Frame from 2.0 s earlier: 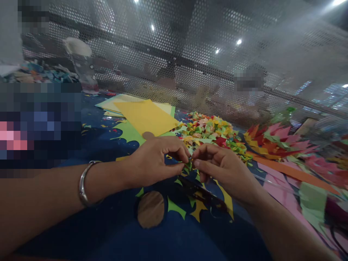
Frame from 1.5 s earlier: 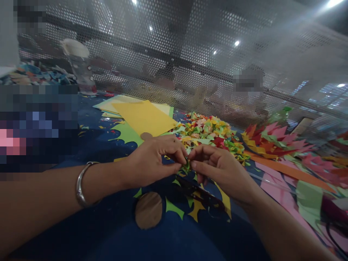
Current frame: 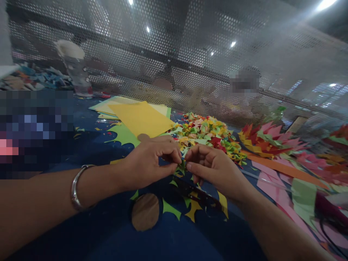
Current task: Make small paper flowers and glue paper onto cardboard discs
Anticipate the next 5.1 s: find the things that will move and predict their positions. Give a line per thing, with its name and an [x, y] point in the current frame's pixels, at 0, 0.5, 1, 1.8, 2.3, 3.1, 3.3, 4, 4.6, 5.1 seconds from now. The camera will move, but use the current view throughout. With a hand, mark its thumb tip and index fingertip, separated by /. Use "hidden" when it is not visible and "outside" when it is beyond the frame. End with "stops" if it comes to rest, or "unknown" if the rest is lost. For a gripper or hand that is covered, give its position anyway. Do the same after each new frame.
small yellow-green paper flower: [182, 166] [182, 169] [185, 168] [183, 167] [175, 145] [200, 139] [200, 141] [171, 136] [161, 158] [160, 176]
left hand: [174, 163]/[177, 167] [175, 166]/[178, 171] [182, 170]/[179, 172] [179, 168]/[177, 169] [178, 148]/[170, 146] [198, 140]/[203, 133] [204, 147]/[208, 134] [171, 138]/[168, 140] [160, 154]/[159, 157] [162, 171]/[161, 177]
right hand: [185, 166]/[186, 161] [185, 168]/[186, 165] [185, 166]/[188, 164] [185, 164]/[186, 162] [211, 137]/[211, 143] [206, 138]/[209, 147] [203, 140]/[205, 150] [213, 137]/[216, 143] [196, 150]/[199, 155] [189, 181]/[193, 184]

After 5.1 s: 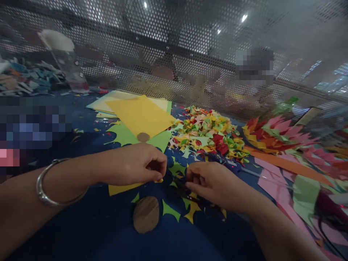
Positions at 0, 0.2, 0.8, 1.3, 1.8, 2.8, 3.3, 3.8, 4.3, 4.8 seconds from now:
small yellow-green paper flower: [159, 180] [160, 184] [160, 188] stops
dark red thread snips: [186, 190] [186, 190] [189, 191] [199, 187] [239, 194] [241, 208] [253, 210] [245, 205] [242, 209] [232, 209]
bunch of green and yellow paper scraps: [184, 181] [184, 181] [184, 181] [184, 181] [184, 181] [184, 181] [199, 195] [208, 198] [204, 194] [204, 195]
left hand: [161, 177]/[160, 181] [161, 180]/[159, 186] [165, 169]/[164, 172] [167, 152]/[164, 154] [169, 159]/[169, 160] [180, 173]/[177, 168] [186, 186]/[191, 176] [199, 237]/[211, 183] [193, 219]/[201, 172] [195, 220]/[201, 178]
right hand: [189, 184]/[192, 186] [190, 182]/[194, 188] [194, 198]/[201, 199] [211, 193]/[212, 197] [243, 190]/[241, 197] [247, 207]/[245, 220] [255, 201]/[251, 204] [250, 201]/[247, 206] [250, 216]/[248, 219] [242, 216]/[241, 223]

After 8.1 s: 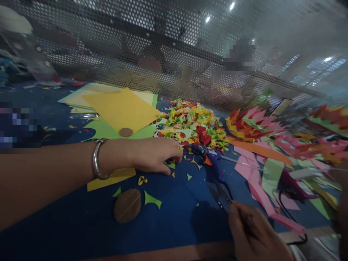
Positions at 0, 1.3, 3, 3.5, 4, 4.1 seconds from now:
dark red thread snips: [223, 198] [220, 198] [181, 175] [176, 144] [174, 139] [170, 140]
small yellow paper rectangle: [111, 178] [111, 178] hidden [113, 154] [128, 148] [129, 155]
bunch of green and yellow paper scraps: [172, 161] [167, 118] hidden hidden hidden hidden
left hand: [170, 174]/[177, 165] [165, 118]/[166, 118] unknown
right hand: [234, 206]/[230, 207] [231, 205]/[227, 204] [187, 174]/[192, 182] [174, 141]/[179, 147] [170, 136]/[174, 140] [168, 134]/[171, 140]

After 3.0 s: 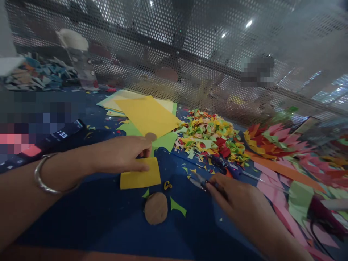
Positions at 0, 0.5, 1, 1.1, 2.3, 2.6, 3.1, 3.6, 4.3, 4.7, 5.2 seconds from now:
dark red thread snips: [204, 185] [207, 154] [202, 149] [199, 149] [188, 156] [188, 157] [186, 160] [189, 171] [191, 169] stops
small cardboard disc: [151, 137] [151, 137] [151, 137] [151, 137] [151, 137] [151, 137] [151, 137] [151, 137] [167, 157] stops
small yellow paper rectangle: hidden [152, 156] [164, 152] [165, 159] [165, 159] [164, 159] [145, 141] [112, 167] stops
right hand: [211, 185]/[216, 194] [205, 151]/[210, 157] [199, 145]/[201, 149] [198, 143]/[199, 149] [188, 160]/[188, 163] [188, 161]/[188, 163] [186, 165]/[189, 165] [185, 175]/[186, 172] [186, 172]/[189, 170] stops

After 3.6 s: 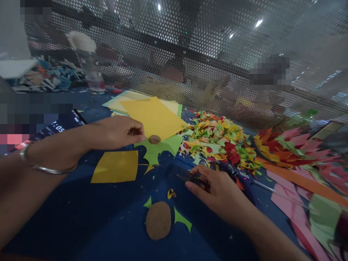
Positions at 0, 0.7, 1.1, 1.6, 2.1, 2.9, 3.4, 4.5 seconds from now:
dark red thread snips: [195, 178] [197, 177] [197, 175] [197, 176] [196, 175] [195, 175] [196, 163] [233, 158]
small cardboard disc: [154, 139] [171, 163] stops
green paper sheet with scalloped cuts: [158, 149] [158, 149] [158, 149] [158, 149] [158, 149] [155, 146] hidden [187, 150]
large yellow paper sheet: [155, 117] [155, 117] [155, 117] [156, 119] [158, 117] [157, 119] hidden [151, 107]
left hand: [145, 144]/[140, 143] [170, 162]/[172, 149] [150, 141]/[151, 133] [156, 143]/[155, 134] [153, 133]/[153, 117] [152, 140]/[140, 110] unknown
right hand: [190, 183]/[191, 179] [191, 180]/[195, 177] [192, 180]/[195, 176] [191, 181]/[194, 176] [192, 181]/[194, 175] [190, 181]/[193, 175] [198, 170]/[200, 168] [221, 152]/[229, 158]

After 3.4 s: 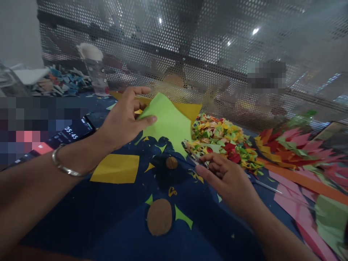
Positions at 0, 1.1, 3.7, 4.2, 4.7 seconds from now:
dark red thread snips: [196, 161] [231, 154] [293, 141] [299, 139] [293, 143]
green paper sheet with scalloped cuts: hidden [186, 144] [251, 136] [257, 136] [252, 141]
large yellow paper sheet: hidden [152, 108] [168, 104] [172, 118] [151, 117]
right hand: [198, 167]/[200, 166] [219, 149]/[227, 154] [262, 142]/[272, 151] [266, 142]/[277, 152] [260, 145]/[270, 153]

